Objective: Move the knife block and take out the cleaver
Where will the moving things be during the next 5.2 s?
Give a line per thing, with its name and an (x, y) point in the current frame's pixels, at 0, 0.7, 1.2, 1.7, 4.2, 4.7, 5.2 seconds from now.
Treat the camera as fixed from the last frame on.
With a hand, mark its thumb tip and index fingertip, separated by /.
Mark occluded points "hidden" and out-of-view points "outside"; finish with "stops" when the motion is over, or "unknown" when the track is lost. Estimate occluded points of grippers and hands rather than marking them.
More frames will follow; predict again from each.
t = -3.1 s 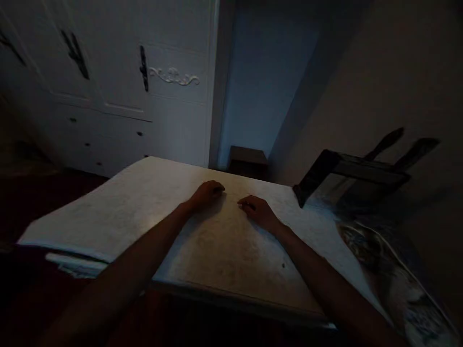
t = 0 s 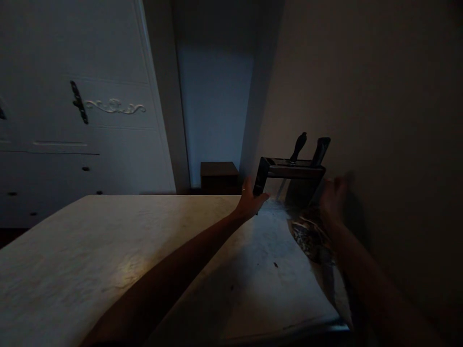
black knife block: (288, 183) (287, 183) (254, 178) (128, 180) (42, 202) (55, 201) (55, 201)
black-handled cleaver: (307, 177) (307, 177) (272, 173) (143, 175) (70, 188) stops
patterned cloth: (320, 255) (320, 255) (320, 255) (320, 255) (320, 255) (304, 250) (290, 246)
left hand: (269, 194)/(250, 175) (281, 189)/(263, 174) unknown
right hand: (328, 180)/(331, 178) (310, 182)/(309, 179) (275, 181)/(275, 174) unknown

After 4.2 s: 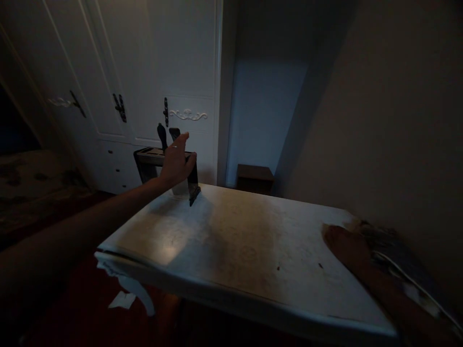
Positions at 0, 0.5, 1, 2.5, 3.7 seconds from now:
black-handled cleaver: (179, 169) (179, 169) (179, 169) (179, 169) (177, 153)
patterned cloth: (398, 265) (367, 254) (341, 246) (311, 232) (316, 235)
left hand: (198, 155)/(192, 134) (197, 150)/(194, 142) (193, 153)/(190, 134) (183, 155)/(170, 126) (181, 141)/(171, 123)

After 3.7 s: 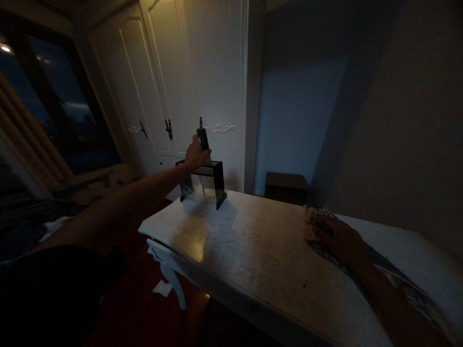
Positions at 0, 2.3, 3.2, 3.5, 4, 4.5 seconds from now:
black-handled cleaver: (206, 162) (230, 124) (277, 180) (288, 191) (297, 207) (292, 211)
patterned cloth: (351, 253) (351, 257) (333, 249) (311, 241) (302, 244) (294, 243)
left hand: (209, 151)/(202, 138) (244, 111)/(234, 96) (282, 175)/(266, 165) (287, 189)/(271, 178) (299, 217)/(285, 206) (282, 217)/(282, 207)
right hand: (316, 225)/(317, 219) (316, 226)/(317, 218) (322, 216)/(321, 216) (331, 212)/(325, 213) (337, 213)/(316, 211) (320, 220)/(318, 217)

